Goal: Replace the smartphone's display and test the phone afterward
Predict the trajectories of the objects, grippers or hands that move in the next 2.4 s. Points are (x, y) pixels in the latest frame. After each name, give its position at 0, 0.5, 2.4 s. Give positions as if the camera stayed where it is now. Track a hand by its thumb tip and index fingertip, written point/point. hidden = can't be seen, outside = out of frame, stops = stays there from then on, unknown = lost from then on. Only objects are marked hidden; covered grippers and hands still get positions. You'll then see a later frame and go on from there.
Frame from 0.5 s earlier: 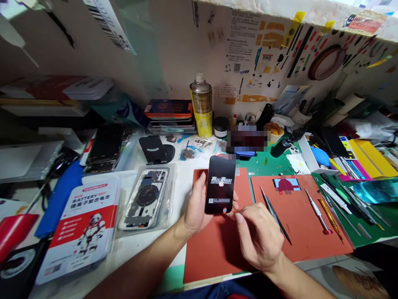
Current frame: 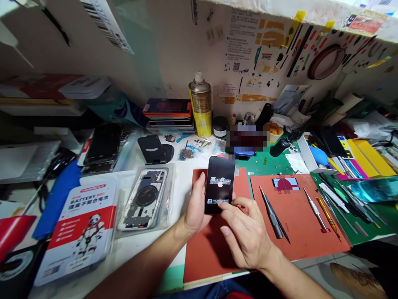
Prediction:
grey precision screwdriver: (272, 214) hidden (305, 205)
right hand: (228, 226)/(220, 213) (244, 192)/(238, 176) (323, 220)/(317, 225)

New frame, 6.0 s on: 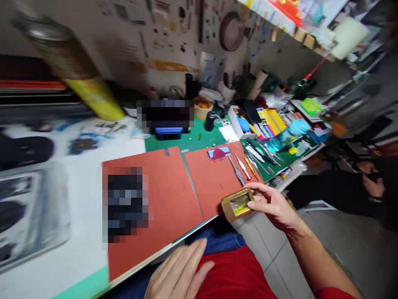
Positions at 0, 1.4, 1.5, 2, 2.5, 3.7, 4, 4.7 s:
gold tin of screws: (238, 206) (194, 206) (195, 205) (192, 209) (186, 206) stops
gold tin lid with window: (238, 203) (194, 202) (196, 201) (200, 187) (200, 172) stops
grey precision screwdriver: (237, 172) (237, 172) (237, 172) (237, 172) (237, 172) (229, 168) (231, 167) (217, 192)
left hand: (198, 265)/(205, 248) (187, 212)/(195, 184) (186, 213)/(196, 183) (193, 218)/(187, 183) (169, 242)/(169, 227) (181, 230)/(182, 213) (171, 246)/(185, 226) (168, 242)/(184, 225)
right hand: (249, 205)/(244, 187) (202, 209)/(186, 200) (203, 207)/(186, 200) (213, 190)/(196, 184) (206, 191)/(195, 188) (240, 177)/(239, 177) (236, 176)/(238, 177) (225, 200)/(228, 187)

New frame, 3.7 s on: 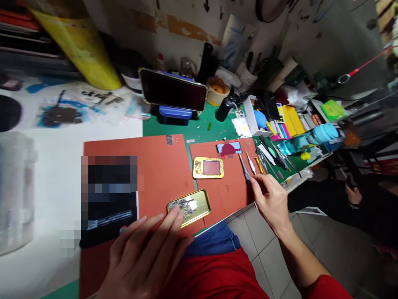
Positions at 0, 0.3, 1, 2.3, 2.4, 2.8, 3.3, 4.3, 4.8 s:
grey precision screwdriver: (245, 170) (246, 169) (236, 206) (219, 199) (216, 201) (210, 209) (212, 211) (221, 205) (229, 194)
left hand: (181, 237)/(185, 218) (167, 256)/(187, 234) (165, 252)/(185, 232) (168, 243)/(183, 229) (170, 239)/(181, 227) (179, 227)/(181, 228) (177, 229)/(181, 231) (167, 228)/(175, 233) (182, 145)/(182, 153)
right hand: (254, 181)/(252, 180) (248, 179)/(249, 179) (240, 211)/(250, 200) (235, 186)/(241, 187) (231, 186)/(236, 188) (230, 193)/(233, 193) (234, 197)/(236, 196) (242, 194)/(243, 189) (246, 189)/(247, 184)

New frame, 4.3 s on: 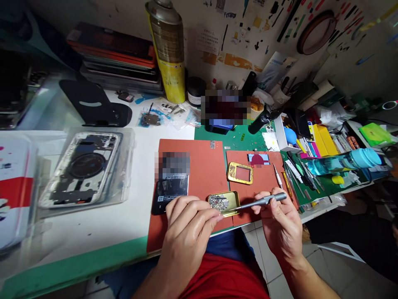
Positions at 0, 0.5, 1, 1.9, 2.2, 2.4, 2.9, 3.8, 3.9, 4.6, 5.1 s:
grey precision screwdriver: (258, 203) (262, 198) (264, 196) (268, 210) (265, 207) (265, 206) (264, 206) (258, 196) (258, 197) (254, 196) (258, 196)
left hand: (212, 212)/(218, 218) (222, 149)/(220, 156) (212, 149)/(215, 155) (212, 212)/(217, 199) (212, 213)/(216, 198) (210, 214)/(216, 199) (208, 214)/(215, 200) (220, 216)/(218, 202) (222, 211)/(222, 202) (225, 206)/(233, 205) (228, 204)/(235, 208)
right hand: (273, 199)/(273, 196) (275, 196)/(275, 193) (277, 195)/(278, 191) (269, 213)/(276, 207) (266, 210)/(273, 203) (267, 208)/(274, 203) (263, 211)/(270, 201) (266, 187)/(269, 190) (266, 189)/(270, 190) (263, 186)/(264, 190) (266, 185)/(268, 191)

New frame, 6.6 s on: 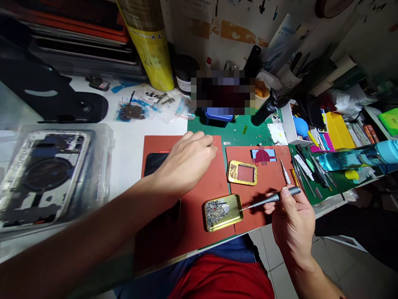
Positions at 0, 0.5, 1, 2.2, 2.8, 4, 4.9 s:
grey precision screwdriver: (271, 199) (274, 203) (283, 215) (280, 214) (276, 217) (263, 215) (258, 209)
left hand: (213, 152)/(211, 160) (206, 221)/(206, 194) (230, 238)/(223, 211) (231, 242)/(219, 220) (236, 245)/(225, 220) (234, 239)/(221, 215) (228, 237)/(220, 218)
right hand: (282, 189)/(283, 191) (284, 198)/(290, 195) (288, 212)/(300, 207) (285, 212)/(299, 207) (280, 215)/(294, 212) (265, 216)/(278, 211) (265, 204)/(275, 200)

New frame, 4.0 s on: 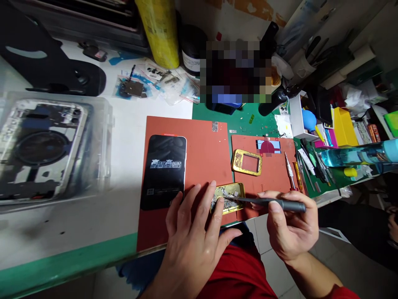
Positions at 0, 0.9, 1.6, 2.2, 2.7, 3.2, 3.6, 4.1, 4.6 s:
grey precision screwdriver: (269, 203) (263, 197) (263, 192) (259, 191) (259, 193) (261, 194) (261, 193) (268, 184) (269, 182)
left hand: (237, 225)/(224, 202) (231, 222)/(224, 204) (219, 204)/(223, 206) (219, 202)/(225, 207) (218, 203)/(223, 207) (217, 202)/(222, 206) (214, 203)/(220, 206) (212, 147)/(215, 155) (221, 136)/(219, 142)
right hand: (270, 204)/(285, 199) (271, 192)/(280, 190) (277, 179)/(277, 186) (274, 177)/(272, 183) (275, 184)/(274, 186) (277, 189)/(276, 186) (277, 188)/(275, 185) (281, 181)/(282, 179) (280, 179)/(281, 178)

